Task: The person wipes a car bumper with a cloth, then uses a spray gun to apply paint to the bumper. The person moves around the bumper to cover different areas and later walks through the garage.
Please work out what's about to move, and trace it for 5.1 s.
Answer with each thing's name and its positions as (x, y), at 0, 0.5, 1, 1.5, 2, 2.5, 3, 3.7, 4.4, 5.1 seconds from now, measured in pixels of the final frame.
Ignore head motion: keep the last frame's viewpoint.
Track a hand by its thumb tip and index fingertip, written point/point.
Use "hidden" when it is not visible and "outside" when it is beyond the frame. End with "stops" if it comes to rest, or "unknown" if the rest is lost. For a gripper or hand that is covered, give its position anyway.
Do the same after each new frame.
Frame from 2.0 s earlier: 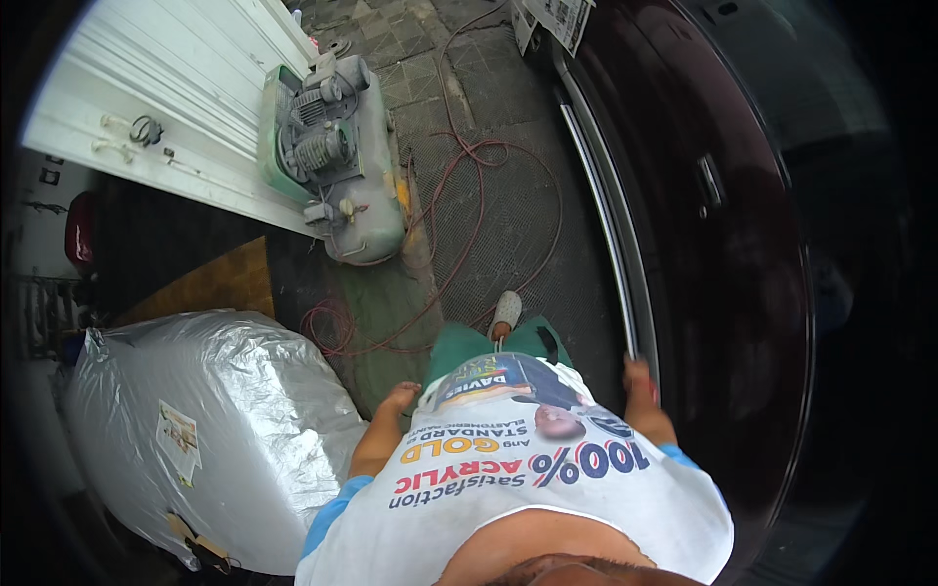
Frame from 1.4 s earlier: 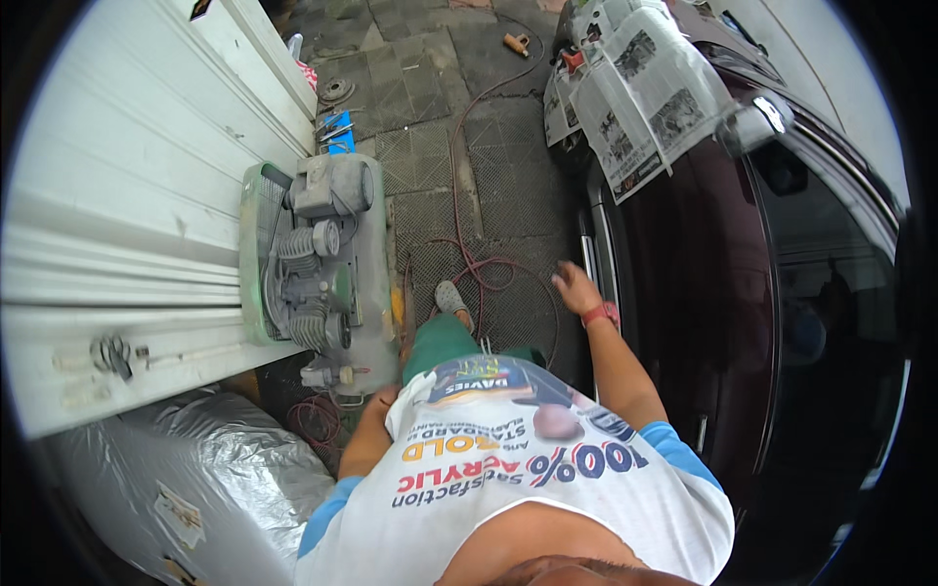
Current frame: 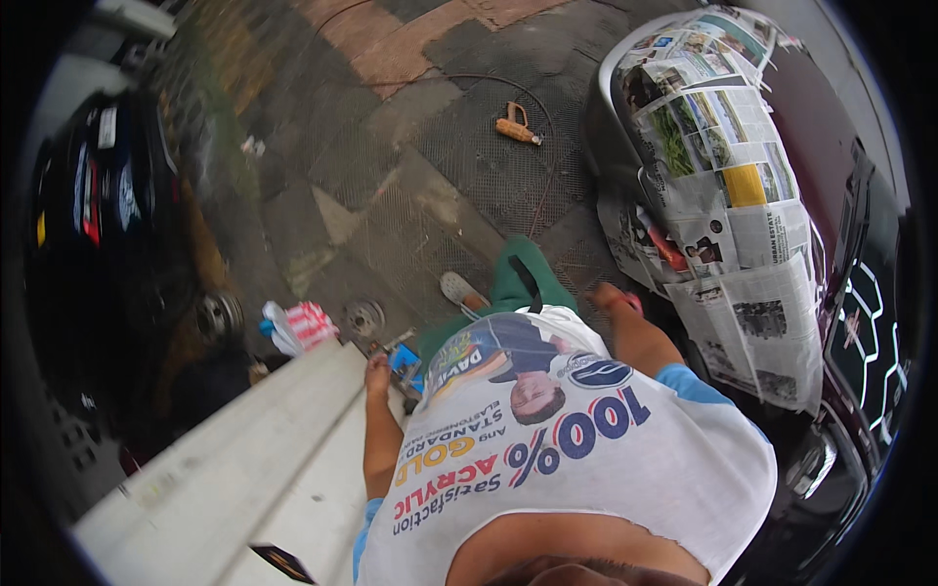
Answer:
orange heat gun: (516, 129) (516, 129) (516, 129) (491, 131) (493, 94) (532, 62) (532, 108) (530, 78) (567, 0) outside
black power cord: (544, 28) (544, 28) (544, 28) (544, 28) (544, 28) (544, 28) (468, 41) (497, 46) outside outside
left hand: (379, 355)/(380, 355) (327, 164)/(321, 166) (440, 99)/(452, 104) (476, 118)/(489, 122) (474, 86)/(486, 89) (512, 36)/(513, 58) (506, 74)/(507, 83) (475, 41)/(492, 46) outside outside
right hand: (575, 292)/(588, 288) (535, 221)/(542, 228) (441, 123)/(462, 131) (433, 132)/(451, 141) (417, 116)/(432, 128) (505, 50)/(507, 65) (522, 86)/(521, 93) (522, 65)/(518, 68) outside outside

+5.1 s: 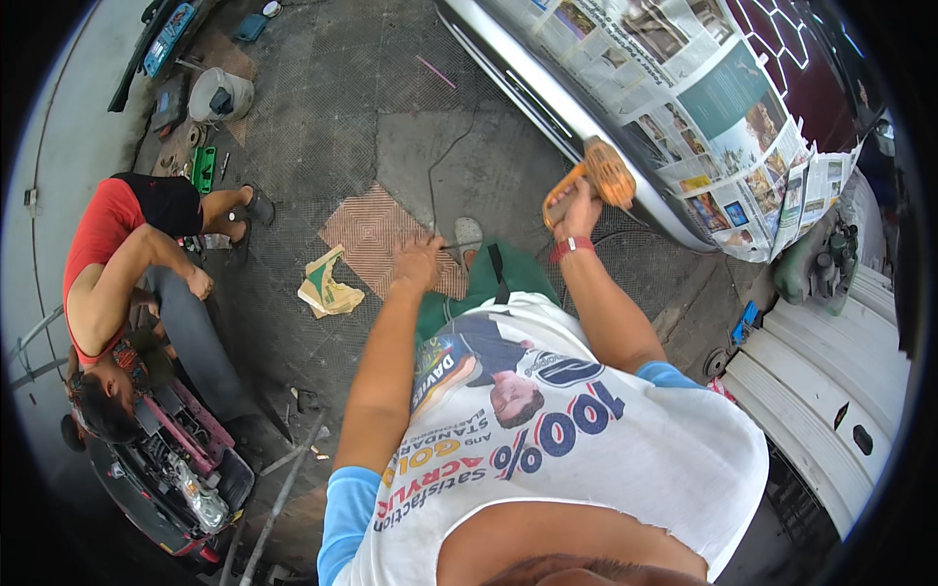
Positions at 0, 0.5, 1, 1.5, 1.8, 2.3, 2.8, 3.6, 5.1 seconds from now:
orange heat gun: (604, 174) (519, 68) (437, 5) outside outside outside outside outside outside
black power cord: (443, 246) (375, 180) (315, 134) (277, 80) (277, 48) (293, 9) outside outside (157, 128)
left hand: (443, 265)/(442, 239) (340, 182)/(343, 164) (265, 116)/(273, 106) (239, 48)/(249, 39) (241, 14)/(252, 7) outside outside outside (136, 106)/(135, 115)
right hand: (579, 178)/(584, 180) (489, 75)/(497, 81) (421, 9)/(413, 17) outside outside outside outside outside outside

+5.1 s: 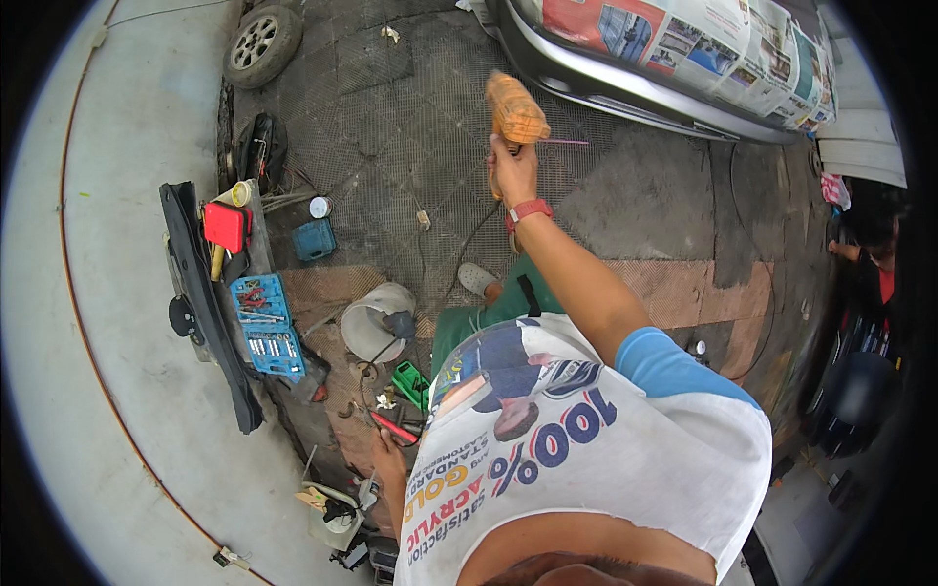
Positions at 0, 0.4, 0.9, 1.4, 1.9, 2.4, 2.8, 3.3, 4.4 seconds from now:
orange heat gun: (514, 113) (485, 93) (448, 17) (503, 108) (633, 148) (679, 121) (751, 190) (647, 162) (762, 176)
black power cord: (366, 410) (429, 351) (476, 318) (469, 355) (466, 364) (499, 387) (546, 373) (608, 376) (665, 396)
left hand: (386, 429)/(390, 435) (427, 375)/(425, 373) (479, 328)/(475, 323) (472, 363)/(468, 361) (468, 378)/(466, 373) (502, 395)/(500, 390) (550, 379)/(547, 377) (616, 383)/(613, 383) (668, 402)/(660, 403)
right hand: (493, 137)/(505, 134) (503, 118)/(509, 90) (470, 35)/(468, 13) (519, 125)/(521, 106) (606, 157)/(618, 156) (665, 134)/(660, 138) (729, 183)/(731, 186) (650, 183)/(646, 177) (759, 195)/(755, 186)

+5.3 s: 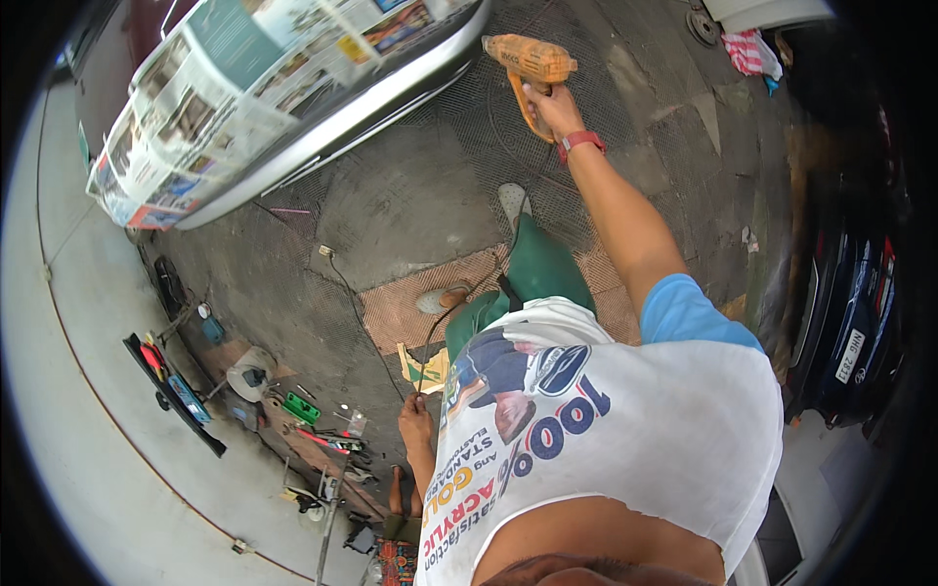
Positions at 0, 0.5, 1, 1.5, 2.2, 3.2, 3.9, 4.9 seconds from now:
orange heat gun: (531, 62) outside (548, 6) (510, 109) (530, 76) (460, 142) (402, 170) (264, 230)
black power cord: (416, 391) (407, 357) (414, 350) (432, 338) (439, 338) (420, 391) (334, 454) (246, 452)
left hand: (418, 396)/(419, 396) (408, 370)/(410, 368) (413, 364)/(412, 365) (432, 350)/(428, 352) (441, 348)/(440, 351) (422, 399)/(419, 396) (336, 461)/(334, 455) (250, 458)/(243, 448)
right hand: (523, 86)/(528, 86) outside (553, 6)/(557, 11) (524, 122)/(529, 104) (528, 93)/(531, 83) (462, 168)/(471, 149) (392, 202)/(404, 188) (275, 254)/(277, 234)

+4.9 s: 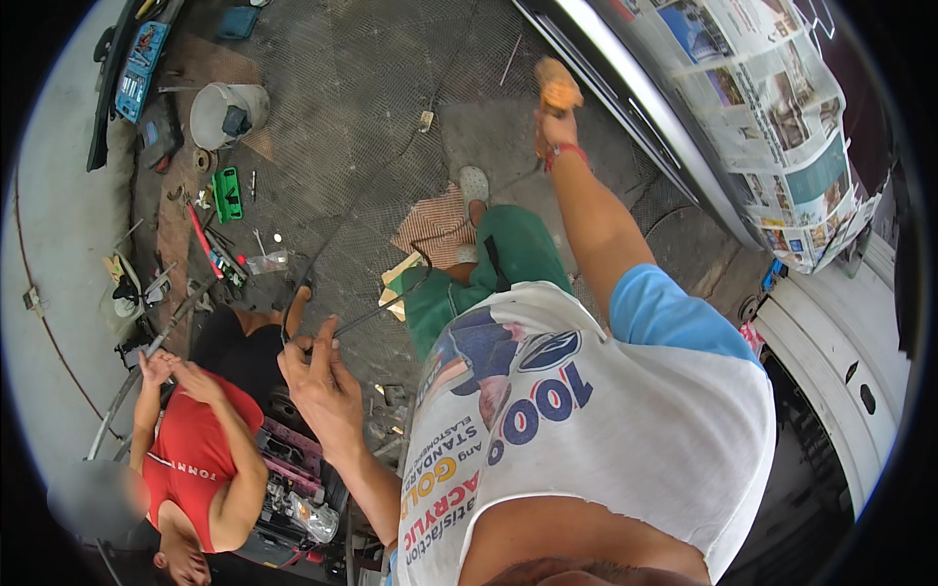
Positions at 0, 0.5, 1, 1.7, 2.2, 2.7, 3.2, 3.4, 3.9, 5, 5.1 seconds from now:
orange heat gun: (555, 88) (602, 120) outside outside outside outside hidden hidden outside outside outside
black power cord: (325, 334) (246, 255) (150, 180) (180, 79) (216, 31) outside outside outside stops
left hand: (331, 352)/(329, 324) (201, 253)/(198, 221) (84, 138)/(83, 112) unknown
right hand: (534, 114)/(550, 104) (562, 111)/(590, 124) outside outside outside outside unknown

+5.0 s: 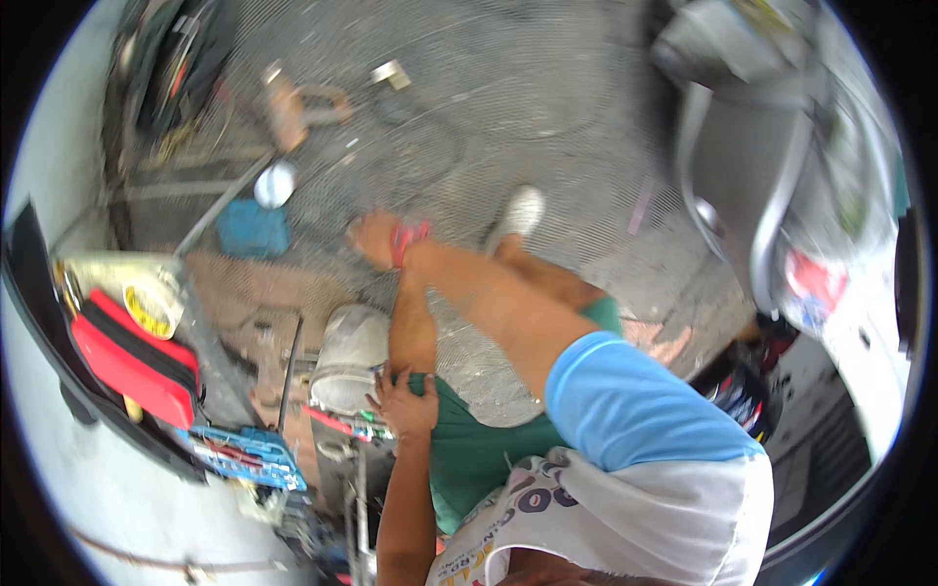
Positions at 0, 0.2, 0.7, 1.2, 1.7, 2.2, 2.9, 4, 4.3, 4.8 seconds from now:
paint spray gun with white cup: hidden hidden (614, 385) (614, 385) (614, 385) (614, 385) (614, 385) (641, 433) (664, 453) (663, 481)
left hand: (431, 377)/(410, 366) (458, 374)/(430, 360) unknown
right hand: (364, 248)/(356, 240) (482, 298)/(471, 286) (610, 416)/(618, 399) (493, 459)/(494, 449) (576, 475)/(576, 470) (599, 461)/(599, 455) (613, 412)/(617, 405) (633, 439)/(632, 433) (652, 461)/(658, 451) (649, 497)/(656, 485)

